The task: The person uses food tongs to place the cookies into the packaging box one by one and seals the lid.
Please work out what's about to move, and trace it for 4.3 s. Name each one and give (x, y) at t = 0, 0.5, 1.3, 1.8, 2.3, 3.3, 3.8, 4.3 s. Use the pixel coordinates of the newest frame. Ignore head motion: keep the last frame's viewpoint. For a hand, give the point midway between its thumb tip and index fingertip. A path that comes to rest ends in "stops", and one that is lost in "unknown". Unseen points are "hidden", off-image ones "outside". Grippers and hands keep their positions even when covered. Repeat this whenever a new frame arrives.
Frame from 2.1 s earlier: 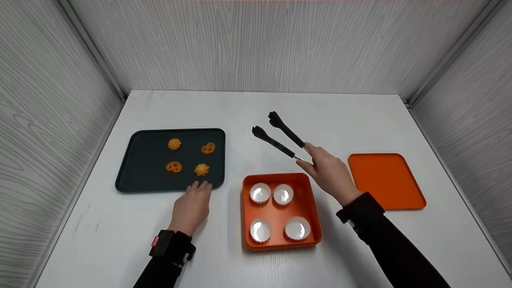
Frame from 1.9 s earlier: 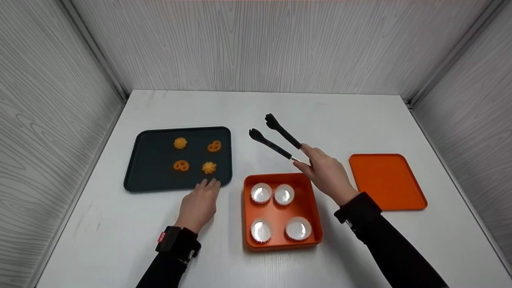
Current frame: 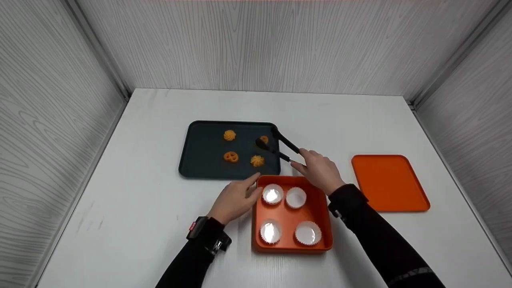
black food tongs: (286, 152) (282, 151) (285, 150) (294, 152) (310, 165) (316, 196) (317, 195) (311, 174)
pretzel-shaped cookie: (263, 140) (263, 140) (267, 142) (272, 140) (282, 153) (286, 194) stops
right hand: (292, 155) (287, 156) (291, 155) (301, 157) (320, 175) (331, 202) (332, 201) (323, 182)

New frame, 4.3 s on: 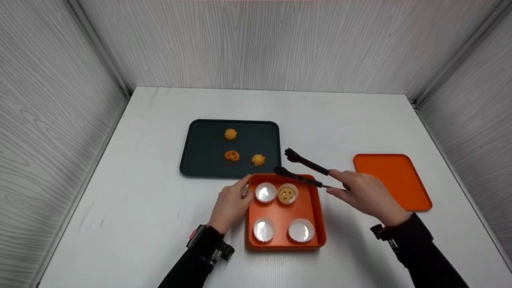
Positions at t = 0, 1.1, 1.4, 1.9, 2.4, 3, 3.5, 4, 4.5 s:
black food tongs: (312, 174) (282, 161) (282, 160) (285, 160) (294, 164) (290, 161) (289, 160) (291, 162) (300, 165)
round swirl cookie: (258, 160) (258, 160) (260, 156) (264, 155) (269, 158) stops
right hand: (324, 182) (289, 163) (290, 162) (294, 164) (301, 167) (302, 165) (299, 163) (301, 167) (312, 172)

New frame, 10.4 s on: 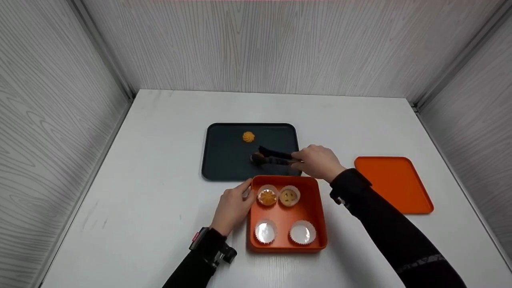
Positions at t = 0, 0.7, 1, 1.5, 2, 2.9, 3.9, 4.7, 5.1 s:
black food tongs: (281, 158) (286, 158) (274, 158) (263, 155) (263, 155) (271, 152) (270, 155) (296, 154) (312, 166)
pretzel-shaped cookie: (258, 156) (244, 158) (244, 158) (244, 157) (244, 156) (247, 154) (249, 153) (267, 149) (270, 167)
right hand: (289, 161) (294, 163) (283, 163) (273, 158) (273, 154) (283, 155) (281, 157) (308, 161) (325, 174)

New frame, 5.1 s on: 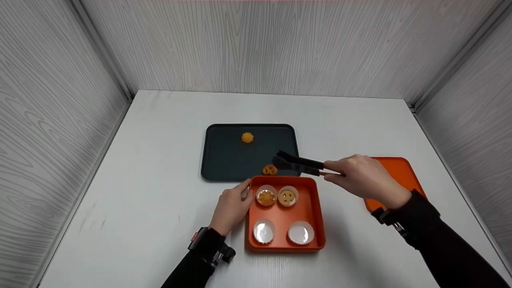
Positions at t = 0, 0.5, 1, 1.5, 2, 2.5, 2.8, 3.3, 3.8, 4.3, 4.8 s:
black food tongs: (310, 166) (304, 164) (292, 163) (288, 160) (289, 160) (286, 157) (279, 154) (287, 155) (285, 154) (261, 155) (266, 157)
pretzel-shaped cookie: (270, 170) (270, 170) (270, 170) (267, 163) (261, 163) (262, 161) (261, 159) (265, 157) (240, 156) (240, 156) (245, 157)
right hand: (323, 175) (316, 170) (301, 161) (296, 161) (298, 162) (295, 158) (291, 153) (296, 157) (294, 155) (268, 156) (276, 159)

